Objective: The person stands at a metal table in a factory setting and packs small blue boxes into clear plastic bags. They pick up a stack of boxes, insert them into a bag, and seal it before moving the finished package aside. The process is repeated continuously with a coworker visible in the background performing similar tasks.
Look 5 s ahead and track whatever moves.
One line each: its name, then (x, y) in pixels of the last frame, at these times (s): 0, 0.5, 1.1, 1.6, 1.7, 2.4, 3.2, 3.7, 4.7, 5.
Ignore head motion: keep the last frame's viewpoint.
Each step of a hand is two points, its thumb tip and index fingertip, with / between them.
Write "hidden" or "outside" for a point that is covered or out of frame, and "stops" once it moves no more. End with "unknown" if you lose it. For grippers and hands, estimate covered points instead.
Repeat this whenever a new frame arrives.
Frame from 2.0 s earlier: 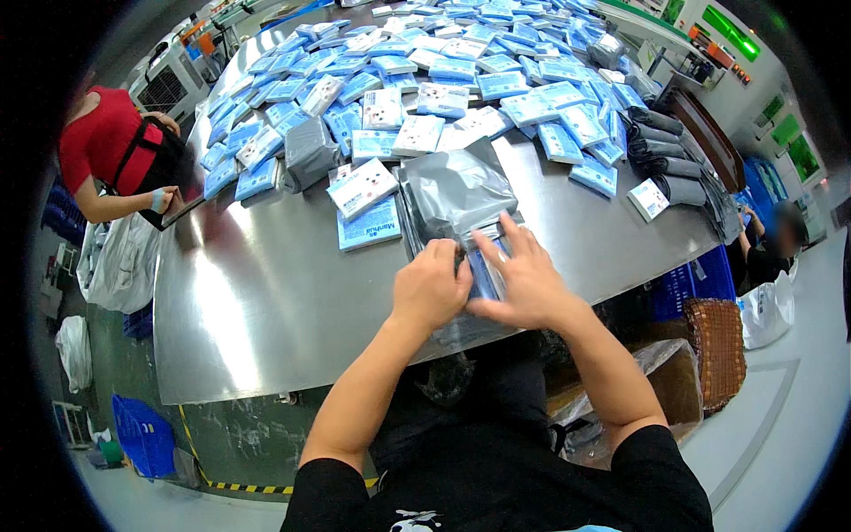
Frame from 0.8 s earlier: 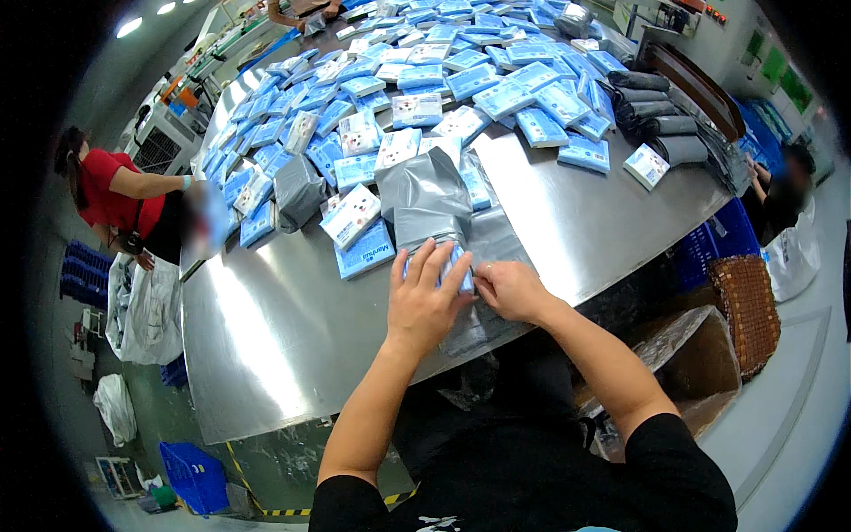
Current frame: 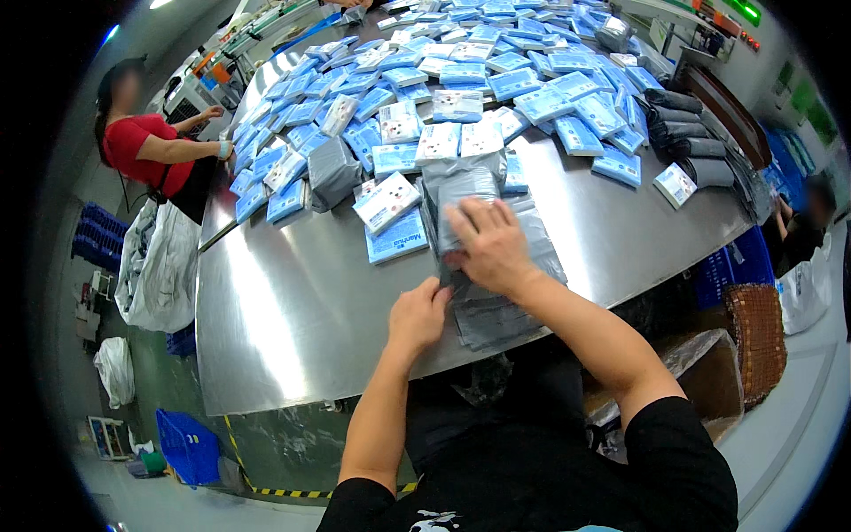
gray plastic mailer bag: (463, 213) (463, 224) (482, 225) (482, 233) (480, 233) (481, 231) (481, 234) (482, 237) (477, 200) (494, 197)
thin clear adhesive liner strip: hidden hidden hidden hidden hidden (463, 304) (492, 303) (698, 337) hidden hidden
left hand: (450, 290)/(440, 294) (496, 286)/(492, 278) (465, 305)/(456, 296) (455, 308)/(455, 301) (453, 308)/(454, 301) (459, 306)/(452, 302) (455, 310)/(447, 305) (436, 294)/(432, 271) (451, 204)/(442, 215) (481, 218)/(446, 198)
right hand: (462, 245)/(455, 203) (510, 276)/(518, 272) (529, 282)/(535, 278) (471, 315)/(476, 312) (469, 314)/(474, 312) (469, 308)/(472, 305) (523, 306)/(522, 305) (697, 347)/(700, 339) (512, 195)/(516, 198) (520, 214)/(513, 206)

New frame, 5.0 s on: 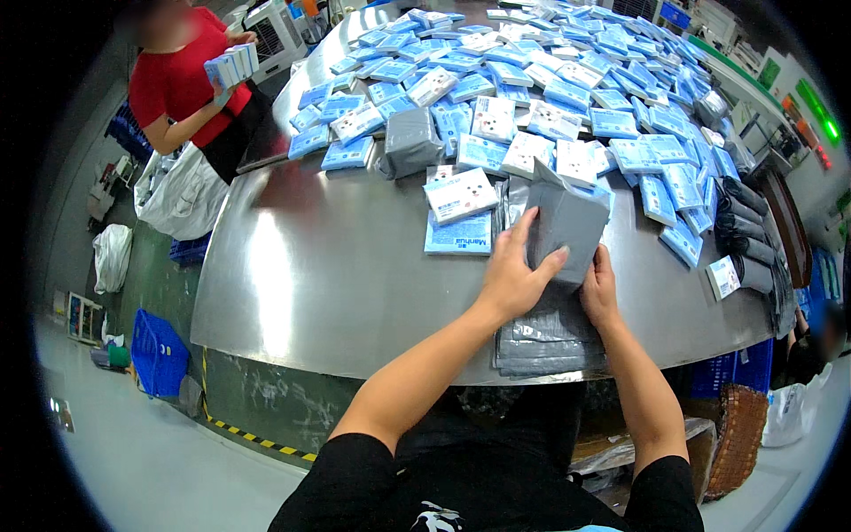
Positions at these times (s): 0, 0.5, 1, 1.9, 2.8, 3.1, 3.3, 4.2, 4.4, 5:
gray plastic mailer bag: (566, 229) (293, 207) (258, 196) stops
stack of blue tissue packs: (576, 161) (576, 161) (575, 162) (468, 190) (444, 277) (420, 269) (428, 258) (578, 140) (566, 144) (650, 196)
left hand: (556, 250)/(524, 214) (393, 227)/(382, 215) (556, 264)/(546, 254) (557, 266)/(548, 255) (563, 260)/(556, 250) (558, 262)/(552, 252) (563, 261)/(556, 249) (555, 271)/(549, 259) (553, 269)/(547, 257) (561, 264)/(550, 245)
right hand: (584, 254)/(578, 244) (543, 284)/(544, 275) (573, 158)/(595, 162) (476, 202)/(474, 175) (464, 289)/(427, 247) (450, 283)/(404, 237) (456, 269)/(429, 217) (568, 115)/(570, 124) (575, 118)/(569, 120) (676, 186)/(659, 167)

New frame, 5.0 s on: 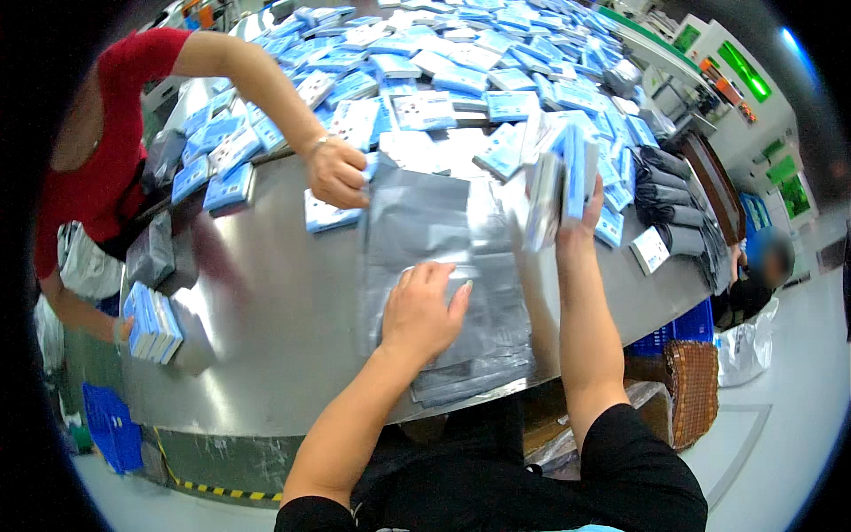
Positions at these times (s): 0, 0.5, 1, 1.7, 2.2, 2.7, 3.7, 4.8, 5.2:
stack of blue tissue packs: (561, 184) (526, 232) (493, 250) (482, 279) (463, 287) (507, 272) (561, 307) (482, 310) (490, 302)
gray plastic mailer bag: hidden (413, 278) (413, 278) (413, 278) (413, 278) (418, 273) (476, 256) (455, 269) (462, 260)
left hand: (466, 279)/(451, 258) (516, 286)/(487, 257) (439, 272)/(434, 249) (438, 276)/(449, 248) (457, 344)/(431, 242) (438, 303)/(435, 258) (448, 303)/(451, 295) (453, 286)/(466, 276) (457, 293)/(459, 276)
right hand: (591, 168)/(569, 149) (554, 217)/(542, 200) (557, 247)/(546, 222) (514, 298)/(486, 261) (466, 345)/(492, 243) (527, 293)/(504, 265) (606, 318)/(564, 283) (471, 334)/(518, 257) (474, 295)/(531, 236)

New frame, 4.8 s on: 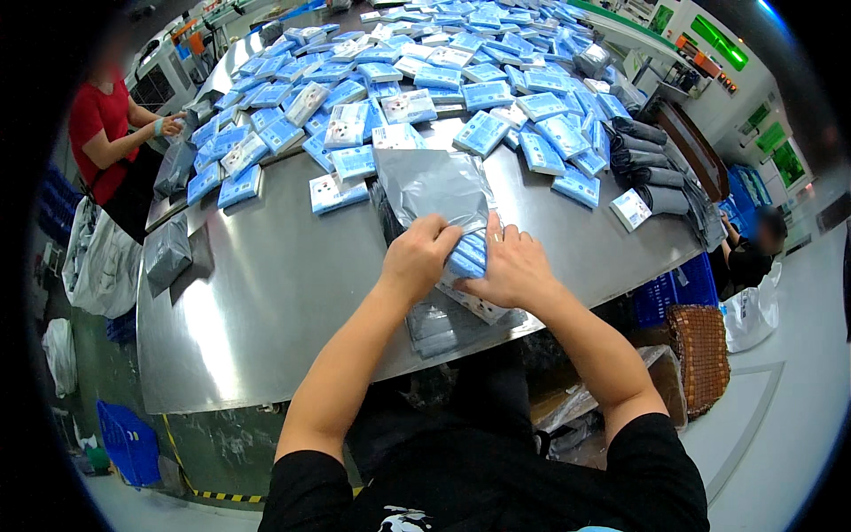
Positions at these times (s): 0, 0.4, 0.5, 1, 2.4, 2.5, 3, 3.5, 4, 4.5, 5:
stack of blue tissue packs: (472, 266) (480, 261) (482, 258) (492, 248) (434, 264) (438, 264) (446, 234) (427, 250) hidden hidden hidden
gray plastic mailer bag: (432, 199) (439, 199) (447, 195) (449, 194) (416, 207) (427, 204) (465, 197) (452, 207) (441, 188) (438, 199) (427, 210)
left hand: (443, 243)/(454, 233) (448, 251)/(447, 233) (437, 247)/(428, 226) (444, 234)/(441, 230) (393, 268)/(386, 255) (415, 279)/(406, 255) (457, 246)/(435, 203) (403, 275)/(395, 265) (420, 283)/(406, 286) (462, 261)/(463, 247) (458, 266)/(454, 264)
right hand: (464, 289)/(500, 217) (465, 254)/(511, 200) (470, 246)/(519, 200) (483, 235)/(527, 202) (468, 256)/(473, 231) (473, 262)/(472, 247) (467, 276)/(471, 275) (427, 284)/(438, 278) (414, 241)/(414, 240) (478, 263)/(487, 266) (485, 279)/(493, 287)

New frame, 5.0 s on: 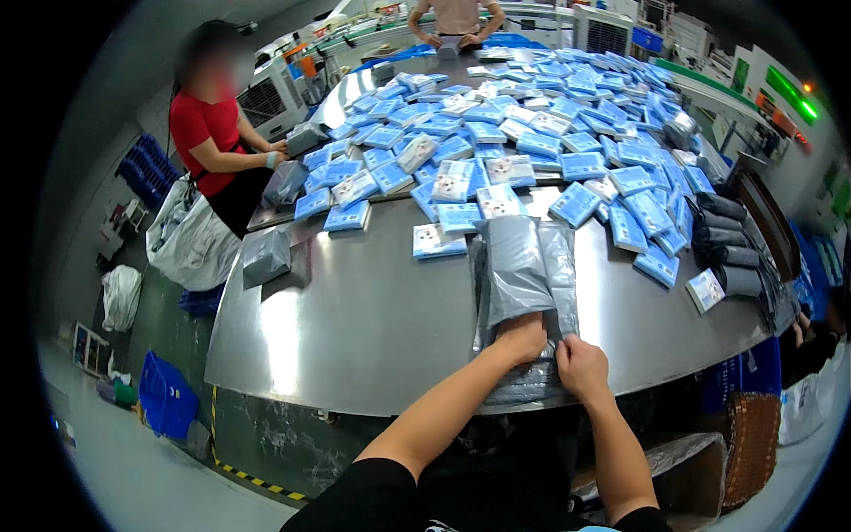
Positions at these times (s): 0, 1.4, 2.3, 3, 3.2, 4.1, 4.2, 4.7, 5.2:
gray plastic mailer bag: (516, 273) (522, 285) (524, 296) (515, 283) (506, 281) (464, 268) (396, 244) (296, 242) (296, 242)
stack of blue tissue packs: hidden (438, 240) (438, 240) (438, 240) (438, 240) (438, 240) (438, 240) (444, 238) (452, 208)
thin clear adhesive liner strip: hidden (491, 356) (672, 483) hidden hidden hidden hidden hidden hidden
left hand: (537, 327)/(534, 324) (486, 347)/(486, 348) (471, 357)/(471, 345) (485, 318)/(494, 313) (467, 294)/(469, 309) (464, 289)/(438, 251) (396, 260)/(367, 235) (443, 265)/(453, 231) (451, 223)/(435, 220)
right hand: (559, 343)/(565, 351) (495, 364)/(502, 362) (673, 470)/(680, 472) (562, 340)/(547, 333) (549, 315)/(553, 315) (532, 311)/(538, 311) (531, 314)/(536, 313) (529, 321)/(532, 317) (535, 322)/(538, 319)

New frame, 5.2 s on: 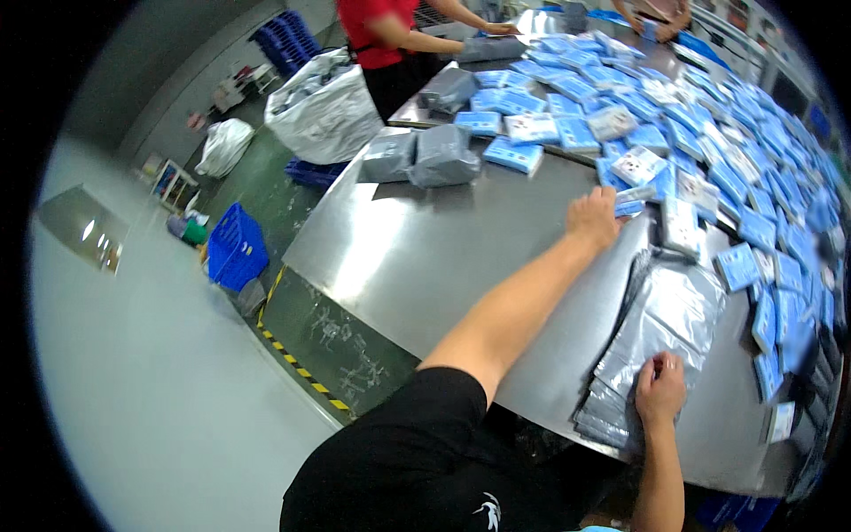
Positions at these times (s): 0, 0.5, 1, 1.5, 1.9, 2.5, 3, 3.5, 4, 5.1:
stack of blue tissue packs: (628, 202) (660, 297) (654, 295) (656, 302) (654, 301) (670, 320) (676, 345) (680, 370) (717, 427) (652, 385)
gray plastic mailer bag: (665, 326) (665, 326) (665, 326) (665, 326) (665, 326) (665, 326) (665, 326) (665, 326) (661, 328) (671, 299)
left hand: (620, 216)/(604, 204) (651, 273)/(655, 284) (644, 282)/(653, 286) (649, 290)/(654, 294) (647, 288)/(654, 293) (660, 319)/(654, 283) (645, 390)/(668, 285) (650, 403)/(676, 304) (642, 368)/(652, 350) (655, 337)/(656, 333)
right hand: (652, 364)/(655, 362) (651, 357)/(653, 346) (670, 228)/(685, 238) (743, 239)/(746, 248) (750, 237)/(749, 236) (680, 347)/(705, 307) (643, 388)/(709, 326) (644, 403)/(728, 348) (727, 454)/(723, 409) (639, 413)/(683, 364)

